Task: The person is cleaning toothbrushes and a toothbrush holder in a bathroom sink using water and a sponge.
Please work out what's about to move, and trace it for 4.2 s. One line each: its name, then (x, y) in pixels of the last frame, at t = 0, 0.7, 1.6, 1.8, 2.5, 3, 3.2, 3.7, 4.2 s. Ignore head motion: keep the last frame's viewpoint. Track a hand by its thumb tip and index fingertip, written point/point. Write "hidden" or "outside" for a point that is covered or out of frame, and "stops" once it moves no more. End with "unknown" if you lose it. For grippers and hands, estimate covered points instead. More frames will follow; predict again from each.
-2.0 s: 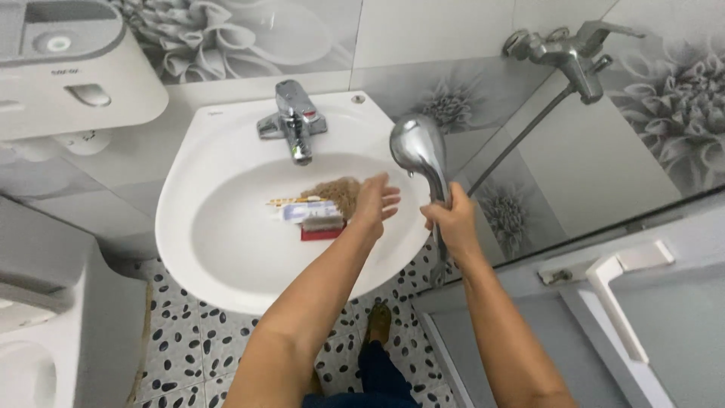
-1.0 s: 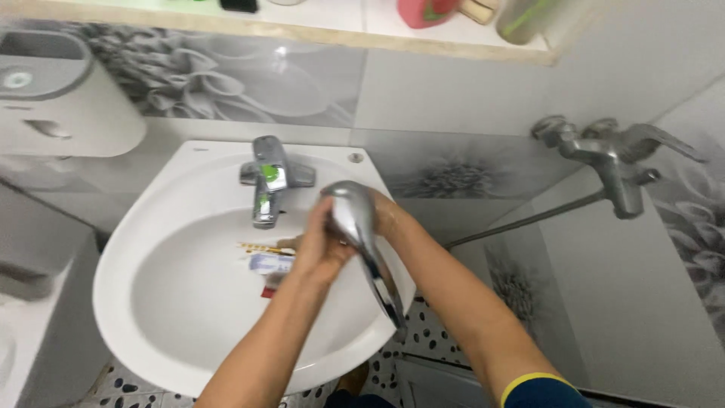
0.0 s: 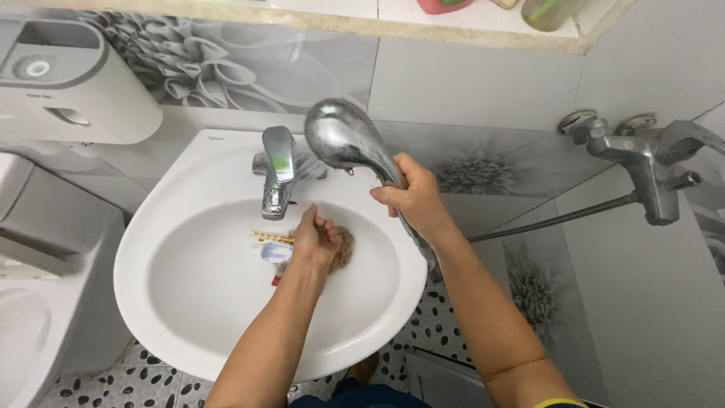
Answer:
chrome handheld shower head: (360, 150) (352, 212) (518, 193) (559, 173) (707, 146) (595, 126) (574, 130) (564, 132) (562, 135)
left hand: (314, 205)/(317, 220) (324, 196)/(328, 198) (524, 166)/(490, 157) (560, 152)/(529, 147) (705, 133)/(657, 122) (572, 126)/(540, 113) (551, 133)/(519, 122) (544, 136)/(514, 131) (523, 141)/(510, 143)
right hand: (375, 191)/(381, 178) (369, 245)/(370, 228) (600, 170)/(651, 146) (542, 208)/(566, 165) outside (612, 117)/(613, 100) (590, 121)/(587, 106) (582, 130)/(576, 114) (593, 130)/(588, 109)

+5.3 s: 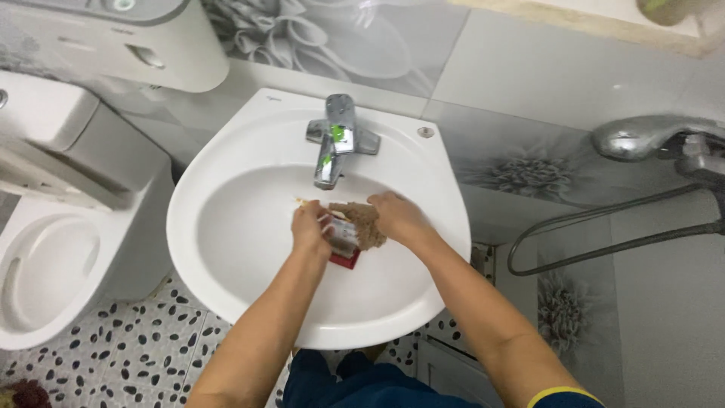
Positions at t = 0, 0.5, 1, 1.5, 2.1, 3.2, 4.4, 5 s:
yellow and white toothbrush: hidden (314, 206) (302, 216) (312, 225) (384, 211) (306, 221) (250, 194) (267, 214)
yellow and white toothbrush: hidden (317, 203) (305, 214) (313, 222) (392, 206) (312, 220) (291, 193) (281, 210)
white and blue toothpaste tube: (341, 228) (341, 228) (294, 229) (313, 233) (331, 229) (309, 232) stops
left hand: (319, 203)/(319, 203) (284, 215)/(280, 207) (273, 219)/(273, 211) (301, 230)/(303, 216) (315, 231)/(318, 223) (309, 202)/(315, 189) (266, 174)/(282, 172) (275, 204)/(289, 194)
right hand: (384, 221)/(371, 199) (335, 216)/(330, 205) (316, 238)/(322, 223) (325, 239)/(325, 225) (413, 197)/(413, 198) (320, 237)/(317, 203) (302, 185)/(307, 181) (306, 220)/(295, 214)

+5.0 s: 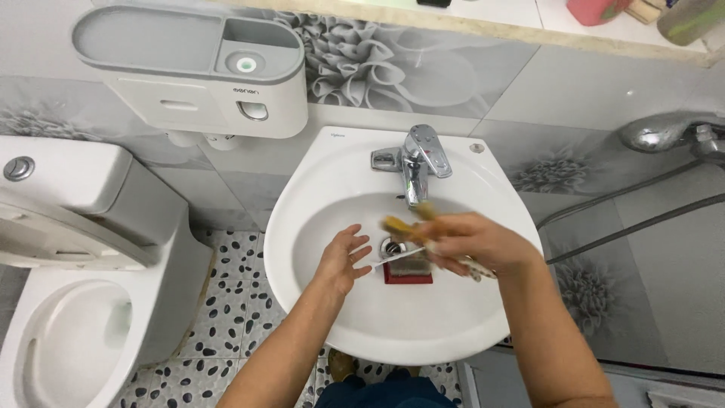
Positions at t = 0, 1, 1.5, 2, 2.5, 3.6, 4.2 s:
yellow and white toothbrush: (436, 245) (311, 208) (239, 202) (257, 169) (259, 201) (267, 220) (251, 214)
yellow and white toothbrush: (455, 239) (322, 210) (276, 195) (273, 177) (279, 205) (304, 225) (313, 222)
left hand: (355, 237)/(357, 226) (311, 185)/(316, 190) (238, 180)/(245, 179) (263, 157)/(265, 158) (253, 190)/(263, 185) (258, 208)/(270, 205) (259, 198)/(269, 202)
right hand: (436, 247)/(416, 243) (323, 217)/(325, 200) (275, 192)/(276, 185) (271, 170)/(275, 162) (275, 202)/(276, 192) (305, 219)/(291, 217) (314, 215)/(300, 212)

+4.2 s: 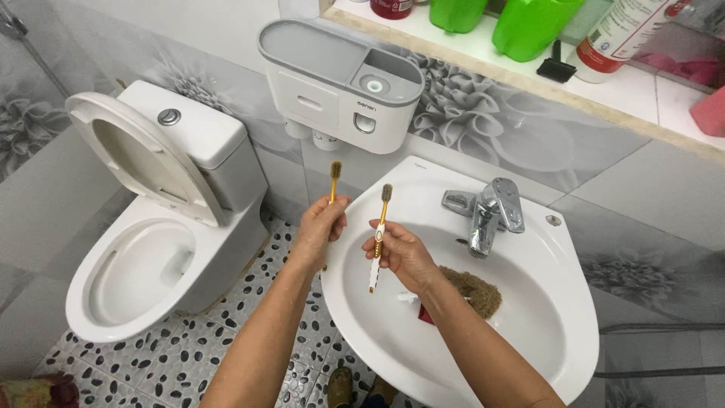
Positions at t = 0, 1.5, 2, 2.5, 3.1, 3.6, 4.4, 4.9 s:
yellow and white toothbrush: (331, 212) (153, 382) (269, 264) (395, 250) (435, 248) stops
yellow and white toothbrush: (379, 237) (380, 238) (384, 246) (426, 253) (459, 257) stops
left hand: (342, 200)/(349, 206) (182, 372)/(153, 368) (263, 251)/(278, 256) (396, 230)/(408, 241) (439, 229)/(451, 236) stops
right hand: (383, 231)/(370, 224) (382, 234)/(371, 230) (388, 242)/(373, 237) (431, 254)/(416, 244) (467, 257)/(452, 244) (467, 251)/(451, 238) stops

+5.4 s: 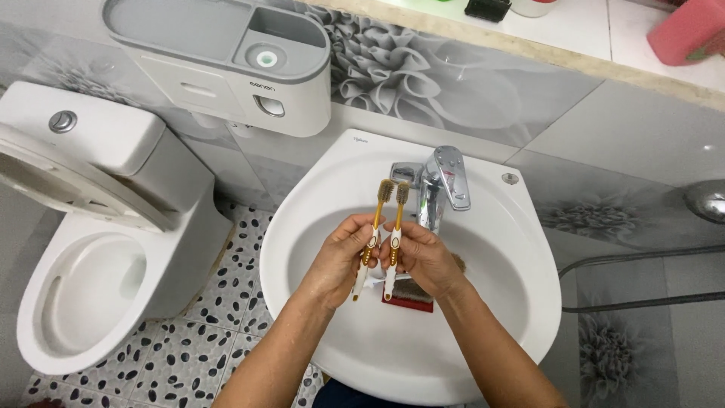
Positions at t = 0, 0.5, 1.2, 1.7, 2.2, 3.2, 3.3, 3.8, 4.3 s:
yellow and white toothbrush: (372, 239) (367, 242) (367, 248) (365, 254) (350, 246) (282, 219) (279, 218) (272, 217) (267, 213)
yellow and white toothbrush: (395, 241) (391, 242) (391, 247) (391, 249) (377, 244) (313, 222) (312, 220) (304, 215) (297, 212)
left hand: (370, 225)/(384, 224) (365, 225)/(380, 225) (359, 233)/(375, 228) (353, 240)/(368, 229) (339, 233)/(353, 222) (270, 204)/(283, 192) (267, 204)/(280, 191) (259, 201)/(272, 190) (256, 197)/(271, 186)
right hand: (401, 236)/(384, 228) (395, 235)/(378, 228) (396, 238)/(379, 232) (395, 240)/(378, 234) (380, 234)/(365, 229) (318, 207)/(305, 203) (317, 207)/(304, 202) (308, 205)/(294, 194) (300, 205)/(289, 194)

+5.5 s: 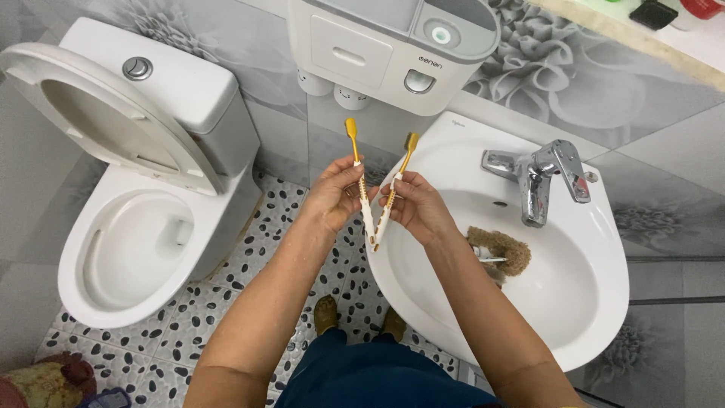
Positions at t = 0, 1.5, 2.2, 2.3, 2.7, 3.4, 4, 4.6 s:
yellow and white toothbrush: (361, 181) (344, 180) (341, 181) (342, 181) (343, 182) (343, 180) (350, 177) (352, 179)
yellow and white toothbrush: (393, 190) (384, 183) (373, 176) (371, 176) (370, 178) (365, 176) (371, 140) (377, 131)
left hand: (361, 166)/(361, 158) (342, 164)/(344, 156) (342, 166)/(341, 159) (343, 167)/(342, 160) (344, 167)/(343, 160) (345, 167)/(348, 160) (351, 164)/(353, 158) (354, 166)/(355, 159)
right hand: (398, 180)/(395, 177) (389, 169)/(389, 170) (376, 162)/(377, 164) (375, 162)/(375, 165) (374, 163)/(374, 165) (368, 161)/(369, 163) (375, 124)/(376, 125) (383, 114)/(387, 111)

